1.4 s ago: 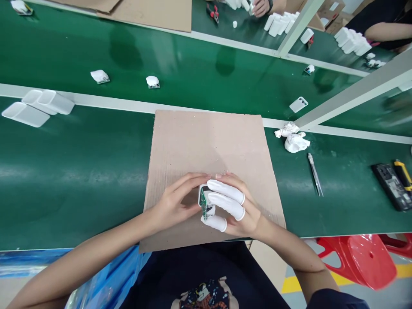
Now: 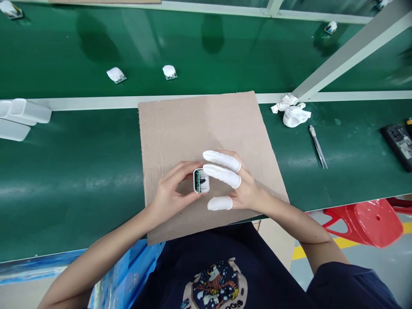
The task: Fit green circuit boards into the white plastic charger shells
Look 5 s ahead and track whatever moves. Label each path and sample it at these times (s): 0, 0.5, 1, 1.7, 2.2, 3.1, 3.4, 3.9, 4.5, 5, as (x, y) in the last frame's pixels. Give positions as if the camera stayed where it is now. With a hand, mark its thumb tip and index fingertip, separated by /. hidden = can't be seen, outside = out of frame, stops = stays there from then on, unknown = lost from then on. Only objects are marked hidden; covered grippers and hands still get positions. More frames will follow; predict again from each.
white plastic charger shell: (201, 180) (198, 184) (188, 184) (187, 189) (187, 195) hidden hidden (313, 84) stops
green circuit board: (201, 181) (201, 184) (197, 183) (195, 188) (200, 192) hidden hidden hidden hidden hidden
white plastic charger shell: (12, 130) (12, 130) (12, 130) (12, 130) (12, 130) (12, 130) (19, 127) (13, 128) (107, 157) (187, 198)
green circuit board: (117, 76) (117, 76) (117, 76) (117, 76) (117, 76) (117, 76) (117, 76) (117, 76) (165, 112) (126, 232)
green circuit board: (169, 73) (169, 73) (169, 73) (169, 73) (169, 73) (169, 73) (246, 55) (229, 132) stops
left hand: (205, 189)/(206, 167) (209, 199)/(210, 174) (202, 189)/(199, 166) (202, 200)/(200, 166) (202, 213)/(212, 172) (9, 124)/outside (27, 125)/(9, 115) (4, 125)/outside (85, 153)/(87, 165) (186, 209)/(185, 196)
right hand: (205, 204)/(202, 171) (212, 196)/(196, 177) (209, 206)/(208, 204) (208, 199)/(209, 194) (211, 198)/(203, 197) (261, 75)/(265, 66) (249, 80)/(253, 77) (229, 93)/(233, 85) (219, 117)/(216, 104) (204, 197)/(195, 173)

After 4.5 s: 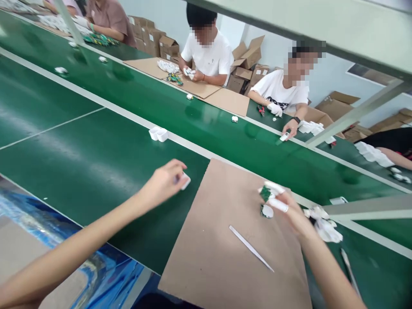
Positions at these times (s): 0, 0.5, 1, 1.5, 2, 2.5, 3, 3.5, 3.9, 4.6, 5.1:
white plastic charger shell: (183, 181) (217, 254) (259, 246) (239, 230) (254, 244) (256, 248) (256, 244) (257, 242) (256, 240) (256, 239) (251, 243)
green circuit board: (265, 193) (267, 256) (330, 250) (293, 230) (279, 234) (270, 245) (269, 238) (267, 238) (263, 236) (263, 233) (260, 233)
left hand: (185, 176)/(178, 182) (211, 265)/(220, 250) (248, 250)/(260, 234) (244, 249)/(237, 234) (244, 259)/(254, 237) (245, 264)/(258, 242) (241, 257)/(254, 238) (244, 261)/(257, 239) (242, 258)/(255, 237) (246, 257)/(257, 236) (245, 256)/(256, 239)
right hand: (268, 197)/(264, 185) (247, 262)/(240, 233) (267, 273)/(275, 244) (260, 267)/(270, 236) (253, 269)/(264, 243) (252, 274)/(258, 253) (248, 265)/(258, 242) (250, 287)/(250, 258) (248, 283)/(246, 256) (255, 277)/(256, 272) (254, 268)/(249, 271)

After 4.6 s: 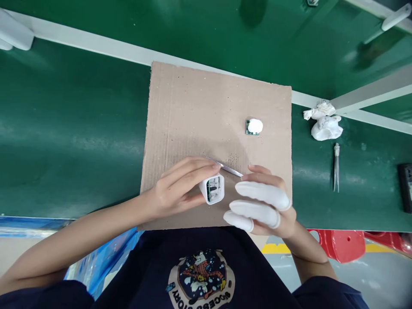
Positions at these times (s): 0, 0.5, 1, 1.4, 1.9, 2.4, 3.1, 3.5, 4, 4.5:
white plastic charger shell: (212, 189) (213, 189) (209, 195) (205, 200) (238, 42) (282, 23) hidden hidden hidden hidden
green circuit board: (214, 189) (219, 190) (223, 194) hidden hidden hidden hidden hidden hidden hidden
white plastic charger shell: (4, 44) (4, 44) (4, 44) (4, 44) (4, 44) outside (197, 152) (205, 168) (206, 174) (212, 175)
green circuit board: (254, 127) (254, 127) (254, 127) (254, 127) (254, 127) (254, 127) (254, 127) (254, 127) (234, 151) (241, 170)
left hand: (217, 193)/(228, 171) (218, 190)/(228, 173) (217, 217)/(236, 170) (219, 213)/(234, 172) (117, 105)/(110, 86) outside (193, 164)/(191, 149) (203, 184)/(201, 169) (199, 185)/(212, 172) (211, 188)/(218, 163)
right hand: (229, 209)/(229, 208) (230, 198)/(224, 203) (233, 201)/(232, 202) (227, 203)/(227, 198) (256, 81)/(264, 56) (271, 87)/(269, 66) (236, 151)/(244, 143) (237, 156)/(235, 138) (233, 155)/(231, 151) (241, 186)/(246, 156)

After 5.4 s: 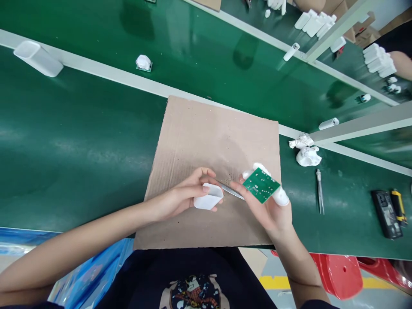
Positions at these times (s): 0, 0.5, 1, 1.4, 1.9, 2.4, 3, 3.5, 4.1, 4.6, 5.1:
white plastic charger shell: (209, 197) (220, 203) (218, 206) (219, 208) (217, 205) (220, 203) (222, 203) (221, 200) (212, 192) (204, 201) (198, 205)
green circuit board: (261, 185) (242, 195) (233, 211) (225, 217) (225, 213) (224, 211) (224, 204) (222, 200) (215, 189) (213, 197) (211, 201)
green circuit board: (144, 63) (144, 63) (144, 63) (144, 63) (144, 63) (144, 63) (144, 63) (144, 63) (144, 63) (253, 121) (228, 167)
left hand: (213, 189)/(215, 179) (217, 217)/(236, 181) (220, 214)/(229, 189) (220, 217)/(232, 192) (220, 214)/(231, 189) (221, 212)/(230, 189) (220, 208)/(227, 188) (224, 217)/(232, 185) (216, 200)/(223, 175) (217, 207)/(223, 181) (215, 209)/(220, 184)
right hand: (274, 186)/(258, 167) (250, 205)/(251, 179) (234, 229)/(245, 202) (225, 233)/(230, 210) (223, 229)/(234, 208) (223, 224)/(230, 206) (220, 222)/(226, 196) (234, 231)/(221, 197) (252, 111)/(263, 91) (253, 124)/(256, 111) (233, 200)/(234, 171)

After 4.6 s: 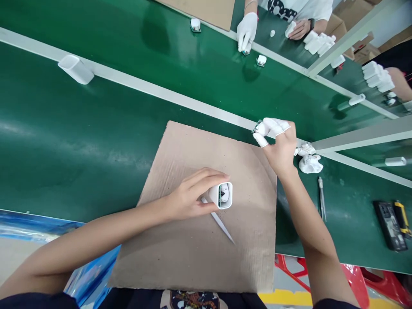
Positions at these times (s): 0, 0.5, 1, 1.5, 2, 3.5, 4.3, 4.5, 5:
white plastic charger shell: (221, 195) (217, 196) (202, 182) (206, 202) (241, 137) (304, 150) stops
green circuit board: (224, 195) (222, 198) (215, 181) (226, 202) hidden hidden hidden hidden hidden
white plastic charger shell: (76, 70) (76, 70) (76, 70) (76, 70) (76, 70) (176, 242) (163, 283) (176, 266) (190, 289)
green circuit board: (260, 130) (236, 169) (236, 169) (236, 169) (236, 169) (238, 171) outside outside outside
brown cardboard sheet: (207, 210) (207, 210) (216, 180) (216, 202) stops
left hand: (226, 205)/(235, 180) (225, 206)/(233, 182) (222, 198)/(219, 157) (222, 225)/(229, 168) (182, 136)/(181, 119) (173, 278)/(175, 240) (194, 301)/(172, 281) (199, 291)/(195, 250) outside/(193, 274)
right hand: (259, 131)/(262, 120) (239, 201)/(240, 174) (250, 165)/(248, 150) (241, 195)/(235, 192) (261, 139)/(257, 136) (244, 172)/(237, 168) outside/(225, 275) (218, 297)/(223, 265) outside

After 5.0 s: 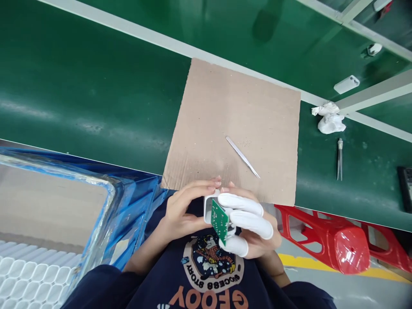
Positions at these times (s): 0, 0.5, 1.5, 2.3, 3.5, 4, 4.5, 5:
white plastic charger shell: (212, 209) (210, 206) (212, 195) (220, 208) (289, 47) hidden hidden hidden
green circuit board: (221, 221) (218, 214) (217, 194) (224, 206) hidden hidden hidden hidden
left hand: (219, 223)/(215, 191) (218, 217)/(216, 188) (221, 211)/(216, 178) (229, 232)/(231, 189) (230, 199)/(222, 168) unknown
right hand: (227, 240)/(235, 214) (220, 232)/(224, 207) (216, 233)/(219, 188) (237, 213)/(235, 202) (290, 49)/(285, 51) unknown

